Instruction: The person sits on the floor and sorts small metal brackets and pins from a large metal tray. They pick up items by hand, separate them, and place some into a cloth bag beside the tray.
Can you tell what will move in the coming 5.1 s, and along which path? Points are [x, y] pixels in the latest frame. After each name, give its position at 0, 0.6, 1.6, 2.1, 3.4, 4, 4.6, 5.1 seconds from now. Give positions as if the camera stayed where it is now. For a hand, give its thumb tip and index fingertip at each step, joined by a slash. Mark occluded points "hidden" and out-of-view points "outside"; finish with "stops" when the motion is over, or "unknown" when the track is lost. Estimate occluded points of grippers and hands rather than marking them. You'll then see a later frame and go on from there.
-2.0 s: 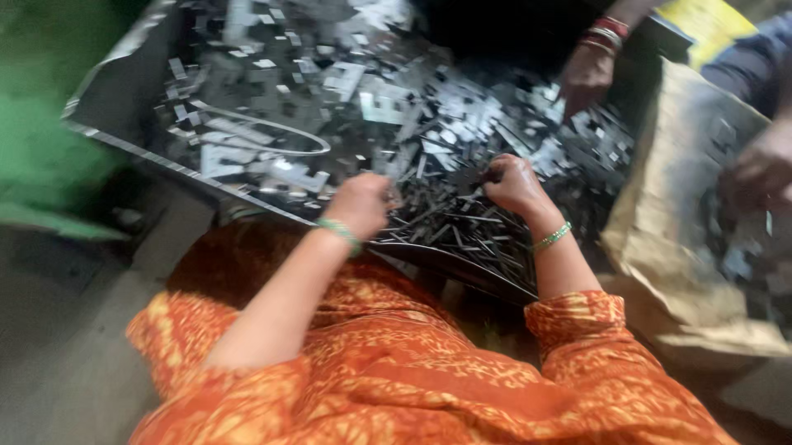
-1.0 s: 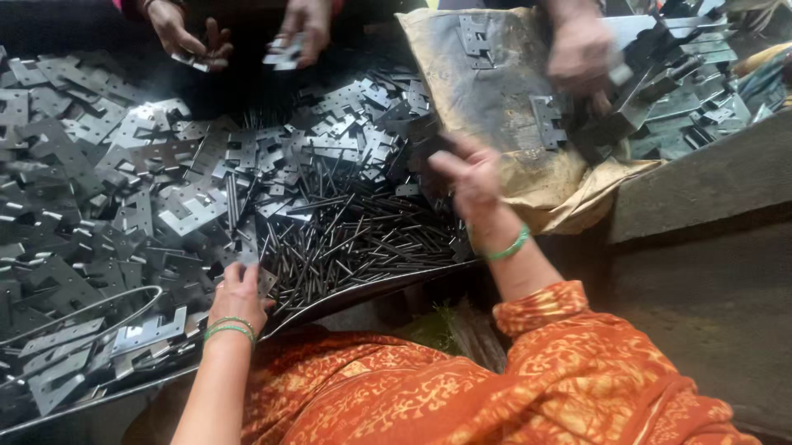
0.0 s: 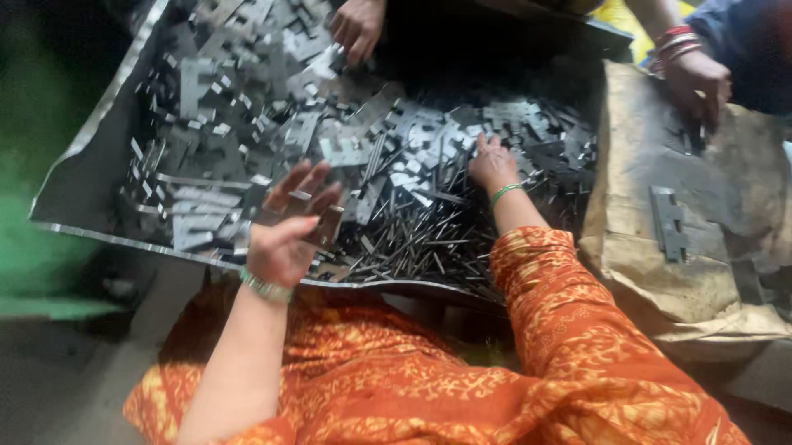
notched steel hinge leaf: [303, 213] [383, 243] [369, 264] [538, 196] hidden hidden hidden hidden
notched steel hinge leaf: hidden [448, 186] [396, 240] [541, 190] hidden hidden hidden hidden
notched steel hinge leaf: hidden hidden hidden hidden [292, 235] [433, 227] [573, 229] [685, 242]
notched steel hinge leaf: hidden hidden hidden hidden hidden hidden [347, 233] [368, 263]
left hand: [313, 219]/[309, 164] [376, 259]/[367, 247] [373, 255]/[377, 229] [343, 239]/[351, 209] [299, 231]/[302, 203] [408, 275]/[386, 235] [322, 215]/[318, 191] [373, 251]/[369, 240]
right hand: [480, 164]/[486, 136] [462, 195]/[461, 185] [416, 254]/[408, 232] [553, 212]/[548, 185] [430, 194]/[418, 184] [451, 237]/[445, 216] [586, 229]/[592, 206] [616, 211]/[617, 192]

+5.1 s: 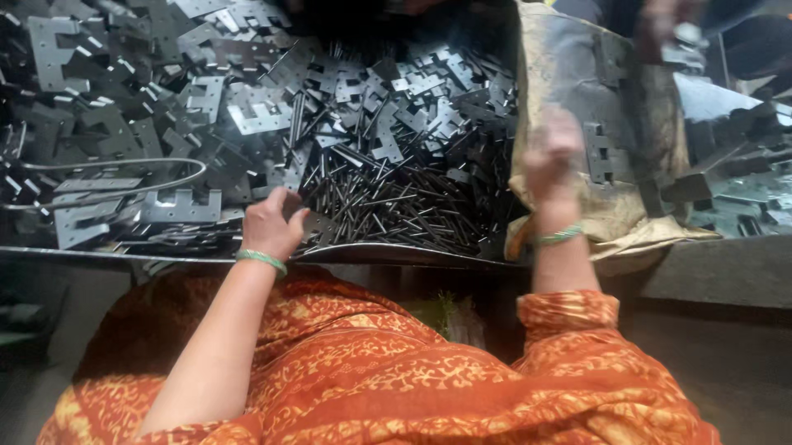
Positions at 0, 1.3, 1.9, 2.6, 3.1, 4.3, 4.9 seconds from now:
U-shaped metal wire tool: [111, 183] [111, 183] [111, 183] [111, 183] [111, 183] [205, 206] [225, 171]
notched steel hinge leaf: hidden hidden hidden hidden [284, 201] [82, 375] [67, 379]
notched steel hinge leaf: [301, 222] [325, 212] [618, 99] [595, 134] [595, 134] hidden hidden
left hand: [304, 210]/[297, 199] [295, 184]/[332, 184] [222, 196]/[202, 185] [269, 205]/[271, 188] [273, 210]/[257, 184] [53, 373]/[68, 368] [46, 366]/[58, 363]
right hand: [540, 133]/[539, 113] [351, 226]/[337, 189] [604, 136]/[618, 100] [459, 158]/[465, 139] [425, 142]/[446, 105] [241, 218]/[227, 155] [312, 206]/[271, 146]

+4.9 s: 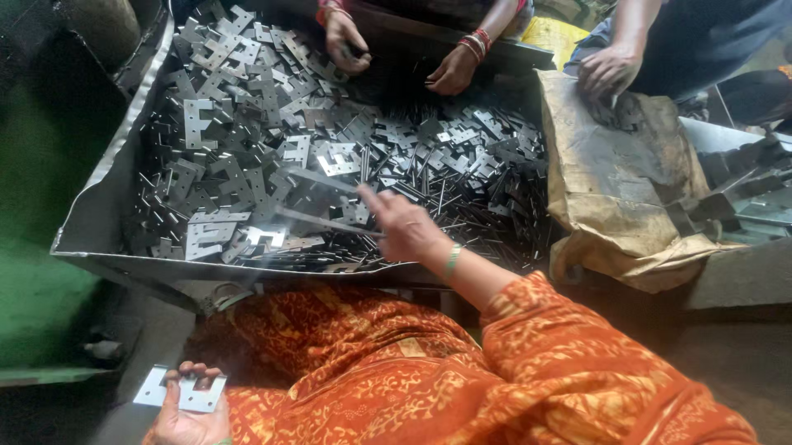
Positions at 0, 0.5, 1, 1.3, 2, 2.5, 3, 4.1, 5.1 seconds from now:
U-shaped metal wire tool: [337, 205] [517, 170] [526, 174] [531, 167] [529, 174] [524, 168] [521, 182] [448, 161] [512, 175]
notched steel hinge leaf: [182, 391] [310, 222] [324, 228] [328, 229] [329, 233] stops
left hand: [167, 377]/[175, 376] [310, 229]/[314, 220] [321, 228]/[321, 220] [323, 240]/[322, 220] [321, 245]/[323, 225] [330, 252]/[328, 226] [329, 250]/[328, 225] [330, 236]/[329, 229] [329, 237]/[332, 234]
right hand: [398, 234]/[369, 187] [488, 196]/[502, 196] [516, 197]/[544, 193] [524, 193]/[539, 194] [506, 208]/[548, 191] [519, 175]/[532, 182] [513, 205]/[521, 212] [449, 171]/[449, 163] [512, 178]/[510, 171]

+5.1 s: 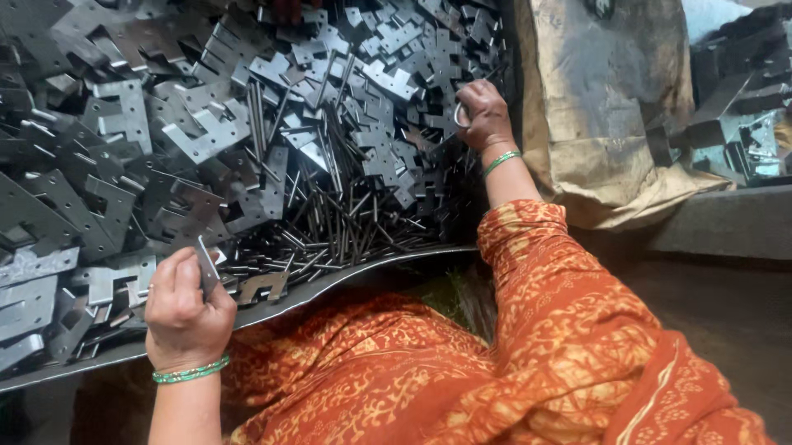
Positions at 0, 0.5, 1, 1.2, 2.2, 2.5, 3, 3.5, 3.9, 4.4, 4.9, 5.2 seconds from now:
U-shaped metal wire tool: [460, 117] [421, 146] [452, 131] [433, 126] [468, 147] [474, 100] [454, 96] [494, 86] [507, 98] [484, 105] [414, 52] [497, 110]
notched steel hinge leaf: [207, 266] [202, 264] [211, 260] [214, 258] [215, 263] [206, 263] [204, 262] [212, 254] [214, 251] [213, 251] [214, 257] [207, 247]
left hand: [205, 269]/[207, 265] [203, 262]/[210, 255] [208, 265]/[207, 259] [213, 262]/[211, 258] [210, 263]/[206, 255] [202, 260]/[203, 259] [199, 261]/[200, 260] [204, 262]/[198, 255] stops
right hand: [460, 114]/[457, 104] [420, 137]/[416, 129] [455, 128]/[457, 113] [434, 119]/[434, 107] [460, 142]/[452, 125] [475, 95]/[473, 89] [445, 103]/[444, 99] [487, 95]/[482, 96] [493, 109]/[508, 101] [488, 116]/[491, 98] [405, 75]/[393, 51] [477, 117]/[473, 79]

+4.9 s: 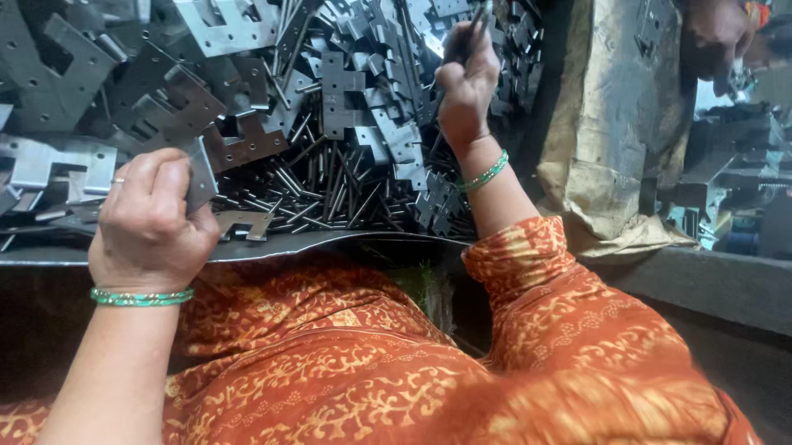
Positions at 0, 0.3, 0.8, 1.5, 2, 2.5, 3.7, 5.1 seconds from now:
U-shaped metal wire tool: [470, 43] [540, 123] [492, 125] [33, 46] [18, 143] stops
notched steel hinge leaf: [199, 177] [193, 164] [202, 174] [206, 231] [287, 189] [331, 165] [651, 112] [631, 161]
notched steel hinge leaf: hidden hidden hidden hidden [375, 108] [438, 140] [651, 112] [634, 164]
left hand: [189, 189]/[185, 162] [186, 192]/[182, 163] [189, 195]/[184, 163] [203, 227]/[209, 206] [138, 150]/[134, 124] [312, 166]/[320, 168] [170, 67]/[196, 13] [322, 140]/[320, 133]
right hand: [452, 63]/[449, 34] [515, 125]/[525, 87] [482, 132]/[488, 109] [140, 119]/outside [364, 134]/[387, 110] [444, 152]/[442, 142] [634, 139]/[668, 106] [419, 133]/[405, 119]

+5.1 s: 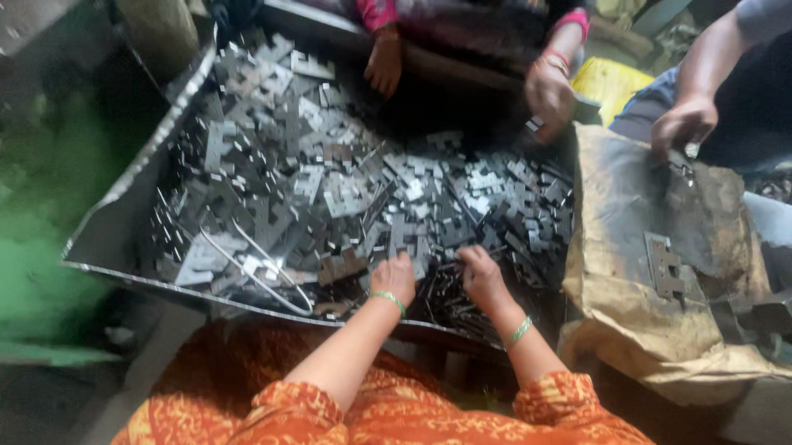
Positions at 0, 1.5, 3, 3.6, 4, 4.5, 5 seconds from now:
notched steel hinge leaf: [402, 241] [482, 249] [644, 273] [644, 273] hidden hidden hidden
notched steel hinge leaf: hidden hidden [337, 235] [402, 283] [380, 284] [657, 227] [659, 268]
notched steel hinge leaf: hidden hidden [488, 264] [523, 282] [437, 258] [657, 227] [662, 270]
left hand: [405, 274]/[404, 269] [410, 276]/[396, 258] [369, 244]/[366, 214] [397, 294]/[395, 282] [374, 259]/[390, 256] [314, 263]/[311, 263] [351, 238]/[354, 242]
right hand: [470, 262]/[457, 253] [504, 262]/[496, 243] [505, 263]/[514, 247] [535, 255]/[534, 251] [441, 274]/[446, 235] [653, 248]/[665, 227] [433, 270]/[434, 235]

